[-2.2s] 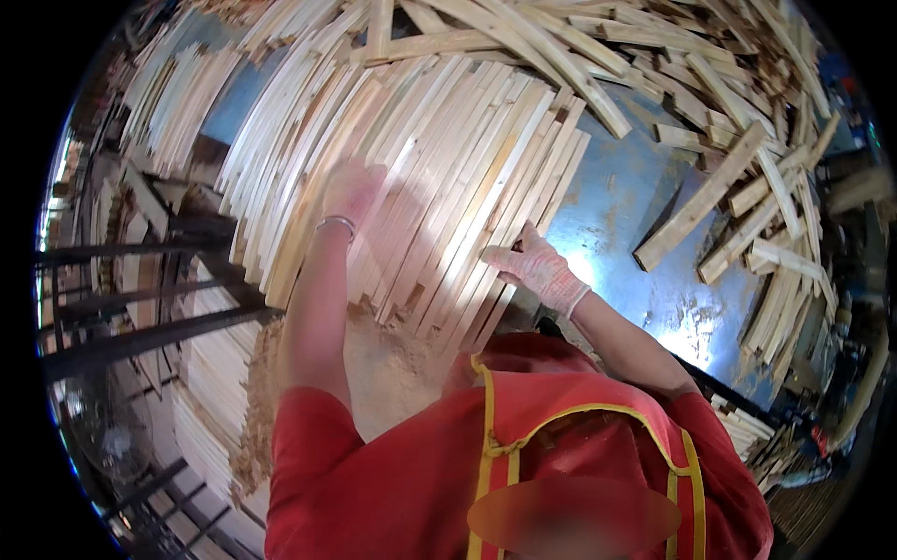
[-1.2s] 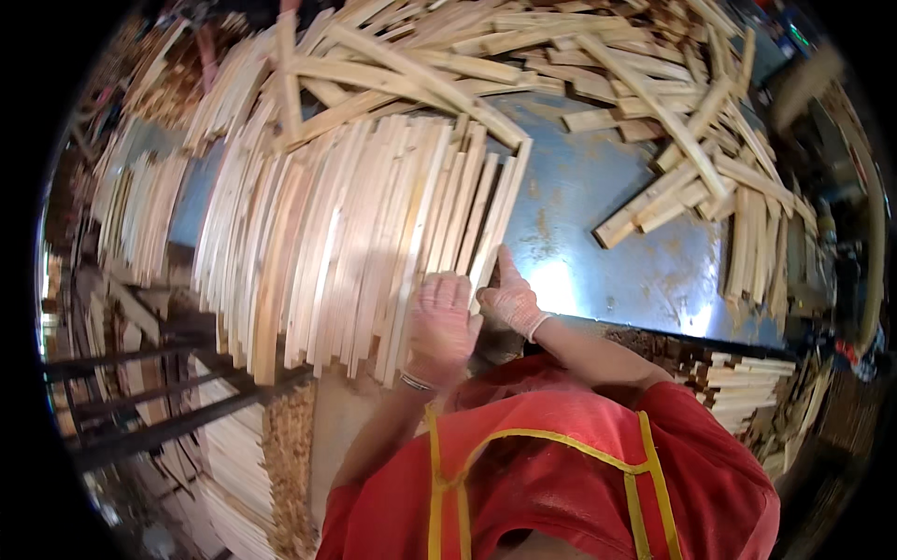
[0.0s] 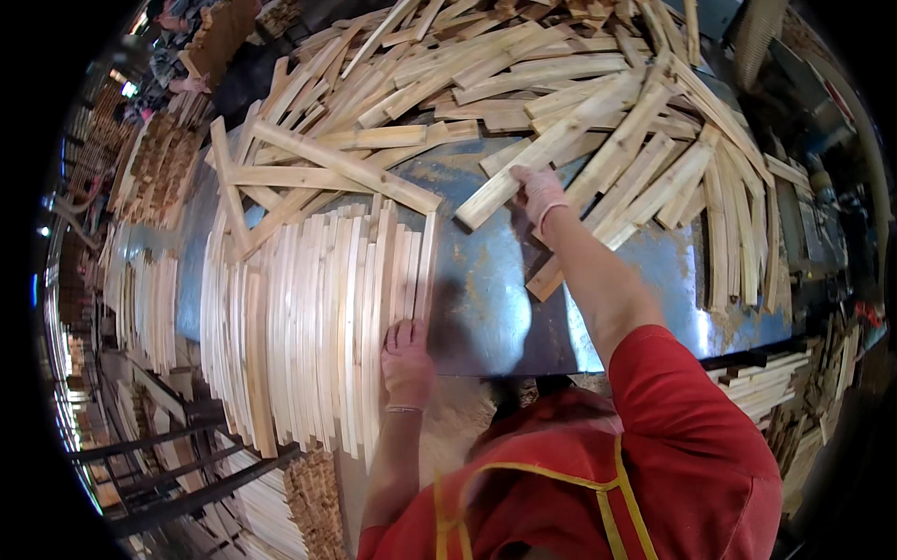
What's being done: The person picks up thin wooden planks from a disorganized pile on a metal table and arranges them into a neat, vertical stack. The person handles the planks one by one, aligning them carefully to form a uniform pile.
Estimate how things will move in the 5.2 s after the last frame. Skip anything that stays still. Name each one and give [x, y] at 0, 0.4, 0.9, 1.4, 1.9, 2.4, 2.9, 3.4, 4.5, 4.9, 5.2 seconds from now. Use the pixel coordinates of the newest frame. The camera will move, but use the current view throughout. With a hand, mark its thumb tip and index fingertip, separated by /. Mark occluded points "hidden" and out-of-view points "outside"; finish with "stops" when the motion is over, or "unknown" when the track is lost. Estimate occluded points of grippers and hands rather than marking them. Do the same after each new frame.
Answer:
long pale wooden plank: [547, 146] [591, 93] [591, 93] [591, 93] [591, 93] [591, 93] [591, 93] [591, 93] [591, 93] hidden hidden
tan wooden plank: [605, 213] [605, 213] [605, 213] [591, 255] [452, 301] [430, 275] [422, 294] [422, 294] hidden hidden hidden
pale wooden plank: [656, 196] [656, 196] [641, 217] [635, 271] [467, 301] [449, 274] [441, 295] [441, 295] hidden hidden hidden
pair of wooden planks: hidden [688, 156] [688, 156] [679, 184] [580, 285] [579, 288] [658, 219] [518, 304] [463, 318] [463, 318] hidden
yellowish wooden plank: [614, 151] [614, 151] [614, 151] [614, 151] [614, 151] [614, 151] [628, 159] [508, 307] [450, 318] [450, 318] hidden
pale wooden plank: hidden hidden hidden hidden hidden [700, 200] [700, 200] [700, 200] [660, 201] [582, 245] hidden
left hand: [424, 348]/[416, 319] [463, 343]/[444, 315] [480, 336]/[459, 300] [539, 344]/[534, 331] [474, 401]/[446, 371] [482, 332]/[453, 292] [554, 248]/[536, 216] [508, 422]/[493, 395] [579, 309]/[534, 271] [546, 329]/[513, 300] [534, 391]/[506, 362]
right hand: [513, 166]/[518, 167] [490, 329]/[494, 318] [651, 199]/[652, 205] [627, 244]/[633, 223] [459, 346]/[474, 323] [575, 315]/[556, 271] [657, 249]/[668, 205] [511, 305]/[512, 287] [608, 237]/[602, 220] [618, 272]/[616, 244] [542, 303]/[552, 254]

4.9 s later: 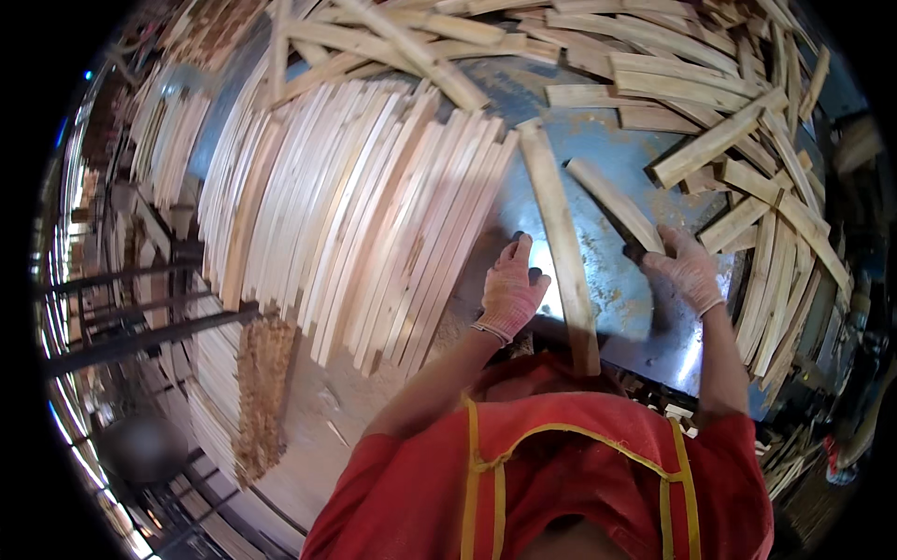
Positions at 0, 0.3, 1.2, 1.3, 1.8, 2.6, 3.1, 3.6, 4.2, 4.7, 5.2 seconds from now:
tan wooden plank: [563, 245] [564, 248] [504, 219] [504, 219] [504, 219] hidden hidden hidden hidden hidden hidden
long yellowish wooden plank: [718, 140] [718, 140] [715, 127] [710, 115] [604, 128] stops
thin pale wooden plank: hidden hidden [739, 190] [739, 190] [725, 188] [538, 242] [505, 230] [505, 230] hidden hidden hidden
tan wooden plank: hidden hidden [735, 254] [735, 254] [735, 254] [646, 233] [561, 144] [523, 219] [535, 244] hidden hidden
pale wooden plank: hidden hidden [788, 174] [788, 174] [788, 174] [788, 174] [788, 174] [667, 182] [522, 262] [522, 262] hidden
brownish wooden plank: hidden hidden hidden hidden hidden [723, 269] [723, 269] [723, 269] [723, 269] [624, 287] [528, 226]
pinkish wooden plank: hidden hidden hidden hidden hidden hidden hidden hidden hidden [387, 264] [363, 201]
left hand: [545, 278]/[525, 235] [505, 335]/[490, 294] [466, 301]/[457, 264] [468, 300]/[457, 262] [519, 304]/[520, 257] [499, 320]/[507, 287] [564, 297]/[535, 239] [493, 302]/[492, 269] [405, 350]/[414, 346] [343, 320]/[374, 310] [364, 302]/[358, 274]
right hand: [642, 258]/[652, 231] [552, 251]/[584, 208] [663, 147]/[692, 130] [640, 164]/[651, 143] [699, 171]/[694, 176] [628, 232]/[630, 203] [554, 216]/[574, 192] [662, 195]/[669, 169] [618, 224]/[649, 207] [580, 340]/[623, 315] [512, 289]/[523, 245]

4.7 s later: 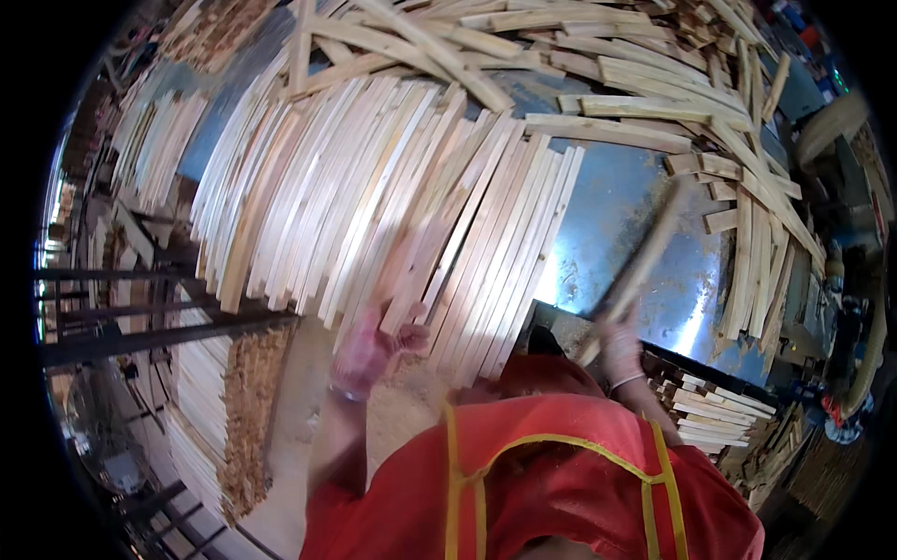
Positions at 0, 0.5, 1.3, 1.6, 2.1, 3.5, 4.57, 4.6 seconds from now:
brownish wooden plank: [635, 269] [553, 214] [553, 211] [553, 211] hidden hidden hidden hidden
pinkish wooden plank: [428, 245] [400, 187] [321, 221] stops
long tan wooden plank: hidden [700, 123] [637, 135] [570, 215] [565, 210] hidden hidden hidden
yellowish wooden plank: hidden hidden hidden [695, 170] [695, 170] [719, 170] [575, 231] [580, 231]
left hand: [383, 301]/[410, 295] [406, 282]/[393, 259] [530, 293]/[529, 265] [547, 307]/[529, 256] [538, 295]/[543, 261] [600, 275]/[597, 235] [554, 335]/[545, 290] [556, 334]/[547, 290]
right hand: [598, 324]/[632, 299] [542, 272]/[543, 236] [621, 134]/[626, 127] [560, 231]/[568, 238] [588, 171]/[599, 143] [692, 163]/[697, 133] [648, 199]/[662, 198] [669, 186]/[687, 184]

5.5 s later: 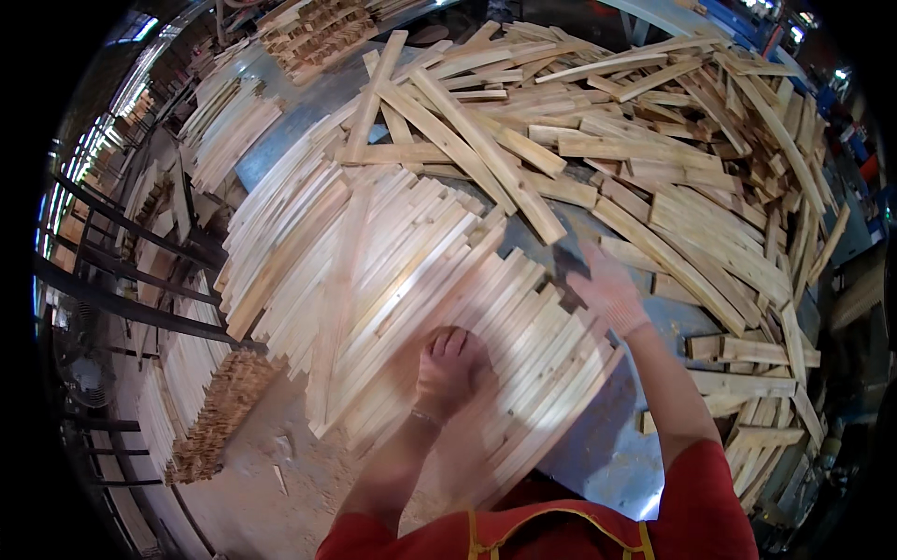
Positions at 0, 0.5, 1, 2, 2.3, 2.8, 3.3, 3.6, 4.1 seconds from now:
bunch of long pale planks: [493, 154] [474, 141] [551, 160] [599, 392] [613, 382] [559, 335] [471, 282] [458, 293] [458, 293]
short tan wooden plank: hidden hidden hidden hidden hidden [660, 333] [660, 333] [662, 328] [607, 364]
left hand: [480, 374]/[473, 339] [486, 386]/[476, 351] [486, 380]/[480, 347] [542, 488]/[540, 451] [550, 468]/[557, 450] [489, 438]/[501, 407] [405, 365]/[415, 331] [404, 359]/[403, 318] [414, 358]/[409, 316]
right hand: [572, 278]/[583, 246] [496, 190]/[503, 151] [578, 220]/[583, 176] [557, 444]/[581, 426] [569, 431]/[575, 437] [505, 391]/[521, 391] [417, 331]/[454, 324] [634, 322]/[651, 271] [623, 374]/[618, 347]

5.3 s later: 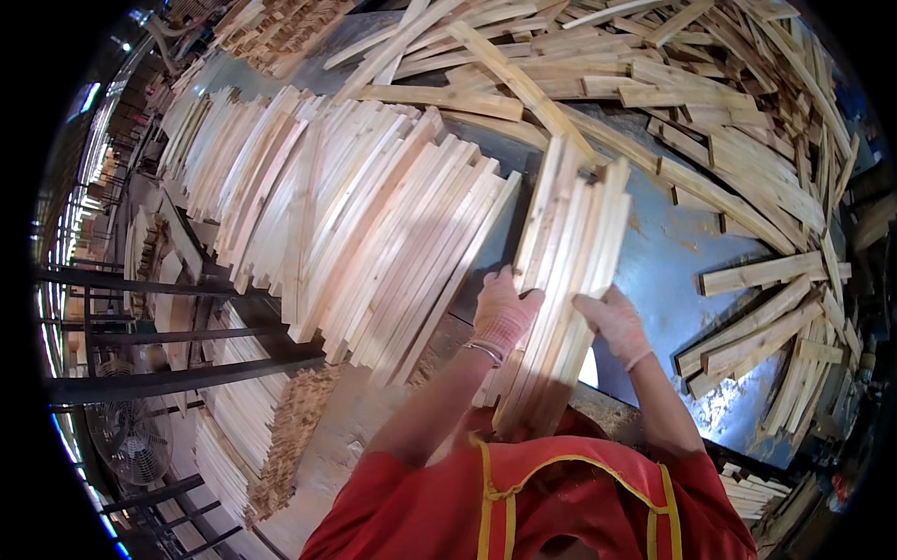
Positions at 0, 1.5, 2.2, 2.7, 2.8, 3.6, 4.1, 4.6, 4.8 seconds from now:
pinkish wooden plank: [300, 217] [300, 217] [300, 217] [300, 217] [300, 217] [300, 217] [300, 217] [302, 209] [320, 210]
thin pale wooden plank: hidden hidden [629, 251] [483, 268] [476, 260] hidden hidden hidden hidden
yellowish wooden plank: hidden hidden hidden hidden hidden [518, 251] [410, 201] [452, 222] [452, 222]
left hand: [538, 293]/[506, 270] [444, 301]/[437, 255] [471, 341]/[455, 305] [393, 355]/[377, 327] [396, 336]/[381, 305] [425, 284]/[410, 260] [394, 242]/[380, 229] [306, 248]/[297, 234] [310, 247]/[289, 208]
right hand: [577, 297]/[587, 283] [588, 256]/[593, 225] [641, 140]/[630, 152] [485, 231]/[504, 213] [449, 230]/[474, 220] [514, 228]/[516, 223] [410, 229]/[408, 204] [460, 276]/[484, 254] [513, 285]/[527, 263]

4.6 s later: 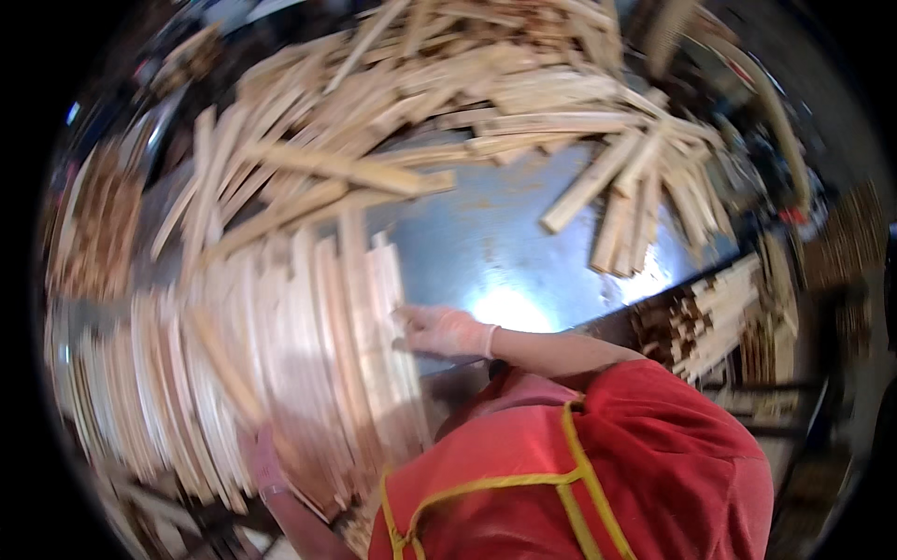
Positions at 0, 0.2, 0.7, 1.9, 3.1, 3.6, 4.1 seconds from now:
pinkish wooden plank: [238, 389] [258, 376] stops
pair of pale planks: hidden hidden [596, 177] [455, 304] [432, 282] stops
long tan wooden plank: [591, 182] [591, 182] [591, 182] [489, 298] [466, 283] [439, 303] hidden
pale wooden plank: hidden hidden hidden [598, 191] [604, 183] [487, 297] [433, 304]
long pale wooden plank: hidden hidden hidden [543, 132] [543, 132] [543, 132] [523, 134]
left hand: [262, 422]/[244, 416] [266, 418]/[223, 397] [402, 346]/[369, 316] [478, 390]/[465, 357] [496, 314]/[461, 285] [446, 366]/[421, 345] [469, 353]/[437, 322]
right hand: [404, 344]/[404, 315] [444, 320]/[438, 297] [581, 225]/[593, 210] [486, 348]/[479, 343] [590, 213]/[575, 185] [470, 279]/[478, 285] [489, 223]/[503, 191]

